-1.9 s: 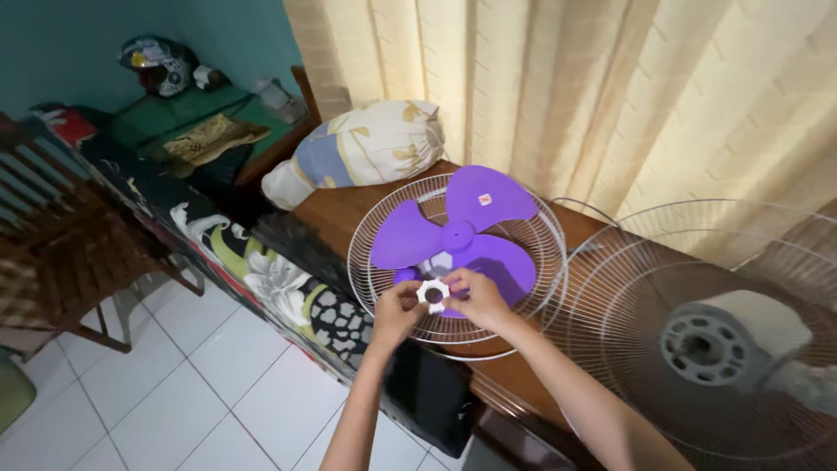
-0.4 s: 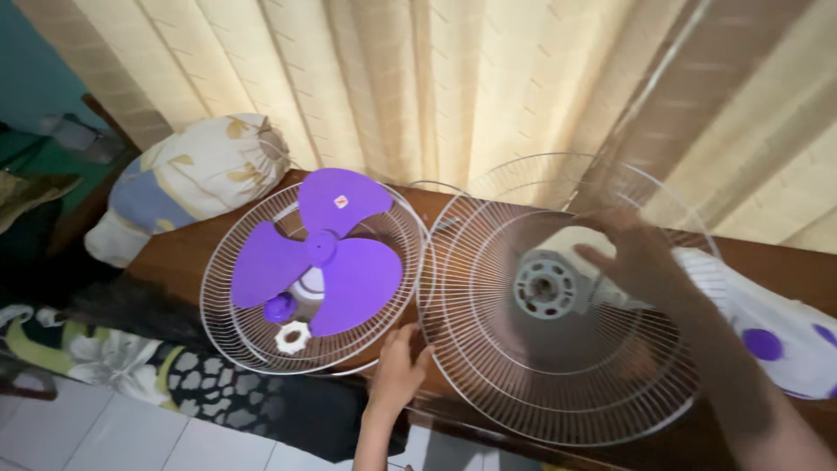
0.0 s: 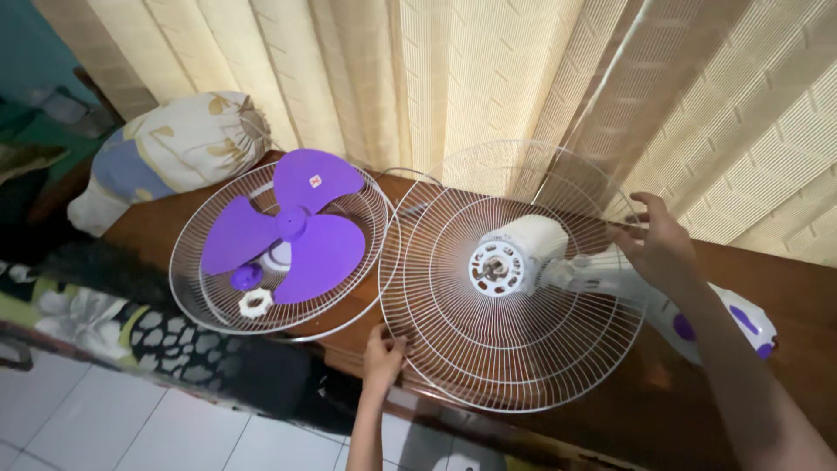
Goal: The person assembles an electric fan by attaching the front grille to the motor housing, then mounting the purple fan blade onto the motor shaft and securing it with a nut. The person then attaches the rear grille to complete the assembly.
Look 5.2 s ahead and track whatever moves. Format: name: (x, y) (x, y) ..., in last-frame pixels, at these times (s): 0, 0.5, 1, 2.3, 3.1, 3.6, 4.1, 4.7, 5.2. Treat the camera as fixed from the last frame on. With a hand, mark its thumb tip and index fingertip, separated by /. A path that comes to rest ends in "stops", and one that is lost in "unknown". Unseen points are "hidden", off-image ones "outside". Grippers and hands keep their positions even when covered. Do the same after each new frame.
white wire rear grille with perforated hub: (498, 270) (504, 271) (499, 275) (495, 294) (456, 281) (419, 244) (393, 227) (310, 234) (199, 149)
left hand: (403, 337)/(394, 325) (414, 348)/(403, 334) (413, 328)/(396, 327) (376, 344)/(385, 345) (327, 354)/(347, 357) (298, 339)/(318, 339) (275, 329)/(291, 329) (157, 324)/(184, 308) (128, 249)/(144, 238)
right hand: (611, 231)/(635, 195) (633, 234)/(628, 215) (596, 288)/(593, 256) (588, 286)/(595, 256) (588, 297)/(592, 266) (588, 311)/(593, 259) (523, 289)/(519, 254) (432, 279)/(432, 276) (348, 194)/(361, 159)

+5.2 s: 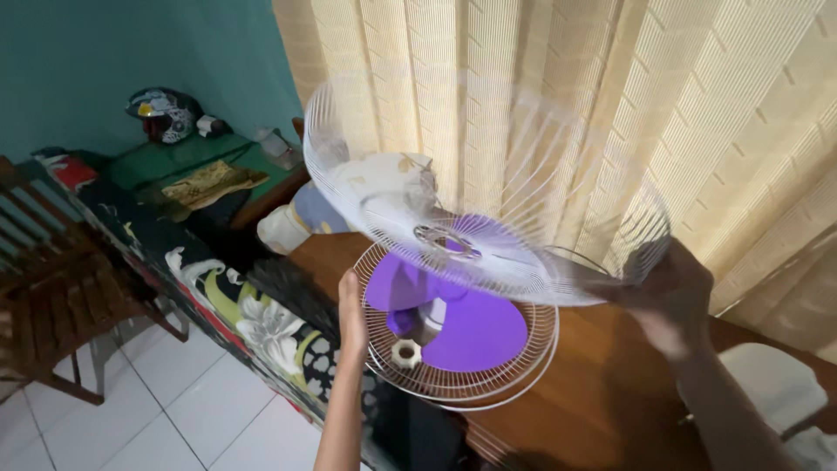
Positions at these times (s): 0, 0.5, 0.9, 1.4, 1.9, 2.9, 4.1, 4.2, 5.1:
white wire rear grille with perforated hub: (464, 216) (441, 241) (435, 262) (436, 263) (447, 266) (427, 245) (473, 254) (477, 246) (475, 254)
black feather duster: (301, 298) (301, 298) (301, 298) (301, 298) (300, 298) (306, 244) (495, 253) (535, 246) (513, 267)
left hand: (351, 278)/(353, 269) (342, 274)/(337, 278) (355, 291)/(340, 299) (355, 293)/(327, 290) (328, 315)/(306, 318) (310, 241)/(284, 228) (405, 279)/(409, 279) stops
right hand: (603, 290)/(625, 260) (547, 269)/(565, 255) (525, 285)/(526, 280) (524, 286)/(532, 284) (533, 288)/(549, 285) (366, 321)/(367, 283) (538, 285)/(534, 267) (556, 280)/(555, 259) (576, 312)/(558, 285)

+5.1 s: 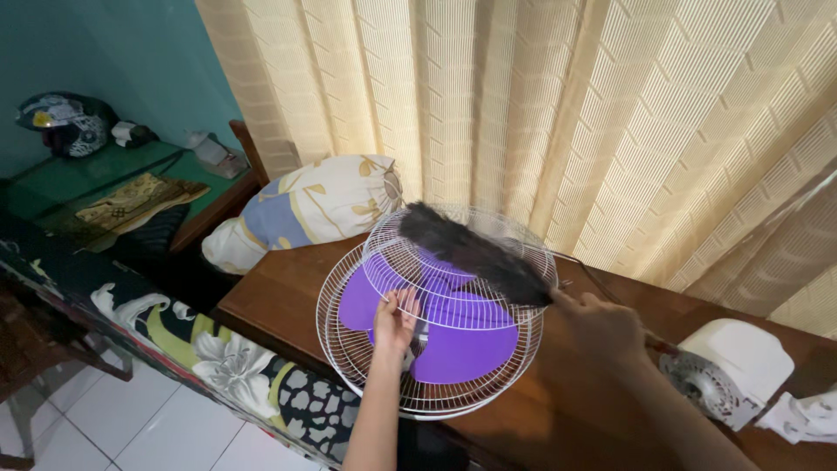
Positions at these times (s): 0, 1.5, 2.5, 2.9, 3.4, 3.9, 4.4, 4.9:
white wire rear grille with perforated hub: (459, 259) (419, 295) (429, 317) stops
white and purple fan motor body: (765, 399) (765, 399) (765, 399) (765, 399) (765, 399) (765, 399) (765, 399) outside
black feather duster: (504, 271) (633, 189) (409, 258) (263, 301) (277, 305) (278, 316) (378, 316) (378, 316)
left hand: (391, 295)/(395, 294) (419, 352)/(438, 335) (407, 384)/(398, 358) (291, 322)/(284, 316) (293, 332)/(280, 325) (292, 346)/(259, 341) (646, 385)/(637, 370) (672, 352)/(669, 361)
right hand: (579, 315)/(557, 290) (663, 274)/(674, 264) (467, 334)/(459, 308) (290, 360)/(294, 336) (298, 369)/(288, 346) (662, 390)/(662, 357) outside outside/(822, 407)

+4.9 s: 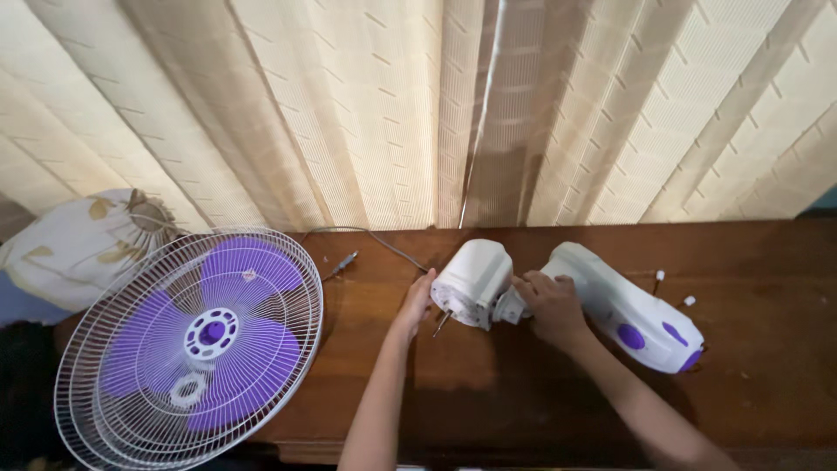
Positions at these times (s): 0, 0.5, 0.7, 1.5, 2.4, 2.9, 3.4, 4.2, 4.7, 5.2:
white and purple fan motor body: (562, 290) (552, 286) (540, 281) (529, 266) (529, 271) (530, 273) (532, 271) (521, 277) stops
left hand: (431, 273)/(438, 280) (434, 274)/(435, 287) (418, 269)/(423, 287) (389, 268)/(400, 277) (399, 266)/(397, 258) (402, 268)/(401, 260) (399, 271)/(395, 258) (398, 344)/(399, 337) (340, 422)/(341, 410) outside
right hand: (536, 312)/(515, 280) (527, 309)/(511, 282) (508, 308)/(499, 279) (485, 294)/(477, 261) (483, 294)/(479, 257) (481, 295)/(481, 260) (482, 304)/(479, 254) (484, 302)/(495, 244) (413, 335)/(417, 318) (321, 361)/(318, 332)

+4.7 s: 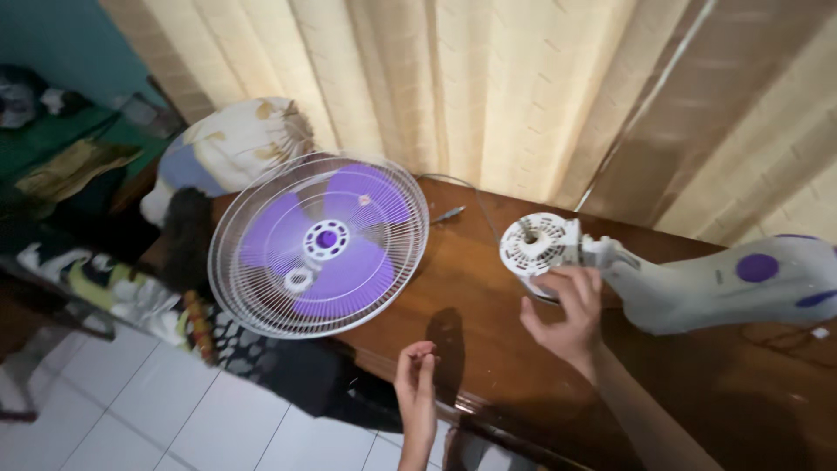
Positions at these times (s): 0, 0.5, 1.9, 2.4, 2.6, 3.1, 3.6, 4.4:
white wire rear grille with perforated hub: (326, 241) (326, 241) (291, 201) (434, 180) (475, 190) (499, 204) (516, 228) (526, 240)
left hand: (428, 356)/(430, 346) (254, 344)/(254, 341) (183, 238)/(179, 221) (308, 189)/(310, 174) (351, 192)/(354, 175) (386, 197)/(388, 186) (405, 219)/(406, 206) (417, 254)/(413, 241)
right hand: (527, 298)/(539, 281) (429, 295)/(434, 269) (417, 217)/(429, 190) (598, 232)/(623, 190) (641, 250)/(668, 211) (657, 272)/(683, 241) (677, 288)/(699, 256) (685, 285)/(708, 251)

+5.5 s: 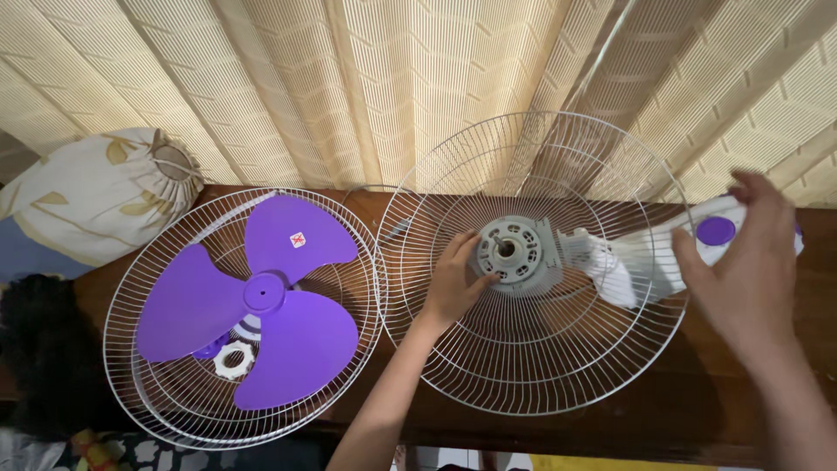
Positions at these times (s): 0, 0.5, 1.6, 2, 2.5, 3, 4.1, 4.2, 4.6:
white plastic locking nut: (234, 360) (234, 360) (234, 360) (234, 360) (241, 358) hidden (495, 226) (502, 229) (506, 237)
left hand: (499, 280)/(477, 236) (491, 275)/(476, 234) (499, 281)/(476, 235) (487, 286)/(456, 236) (236, 376)/(233, 362) (243, 364)/(221, 345) (513, 283)/(477, 222) (522, 283)/(477, 213) (523, 281)/(475, 215)
right hand: (689, 239)/(748, 183) (545, 308)/(519, 215) (549, 309)/(529, 218) (485, 262)/(471, 182) (266, 354)/(248, 320) (246, 373)/(230, 339) (488, 247)/(489, 199) (499, 253)/(496, 205) (504, 261)/(497, 219)

